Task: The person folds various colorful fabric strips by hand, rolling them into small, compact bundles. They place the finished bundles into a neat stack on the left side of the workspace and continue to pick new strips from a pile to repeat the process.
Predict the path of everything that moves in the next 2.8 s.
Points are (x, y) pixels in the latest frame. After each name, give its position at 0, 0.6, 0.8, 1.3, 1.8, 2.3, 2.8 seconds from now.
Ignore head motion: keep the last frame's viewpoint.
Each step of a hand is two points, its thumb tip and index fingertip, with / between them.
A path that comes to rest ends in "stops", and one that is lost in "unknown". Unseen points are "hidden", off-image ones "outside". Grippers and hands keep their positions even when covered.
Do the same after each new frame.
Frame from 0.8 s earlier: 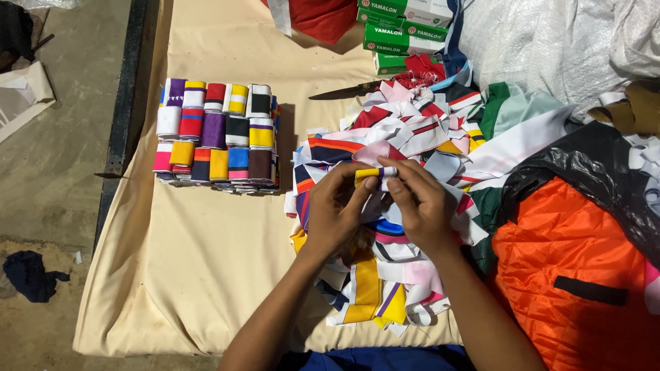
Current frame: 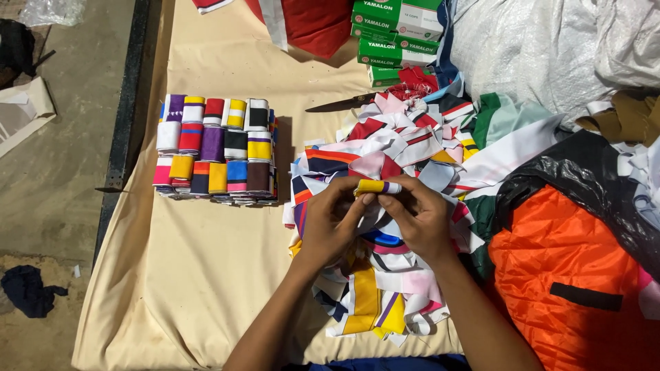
yellow, purple and white fabric strip: (377, 189) (370, 185) (370, 186) (380, 193) (446, 165) (441, 139) (406, 157)
left hand: (371, 196)/(369, 182) (346, 181)/(356, 167) (358, 186)/(353, 173) (392, 208)/(381, 159) (390, 243)/(386, 228) (411, 285)/(390, 258) (434, 322)/(430, 293)
right hand: (387, 199)/(384, 188) (402, 200)/(383, 178) (397, 203)/(385, 171) (383, 198)/(380, 187) (460, 172)/(463, 159) (456, 148)/(460, 133) (420, 163)/(423, 148)

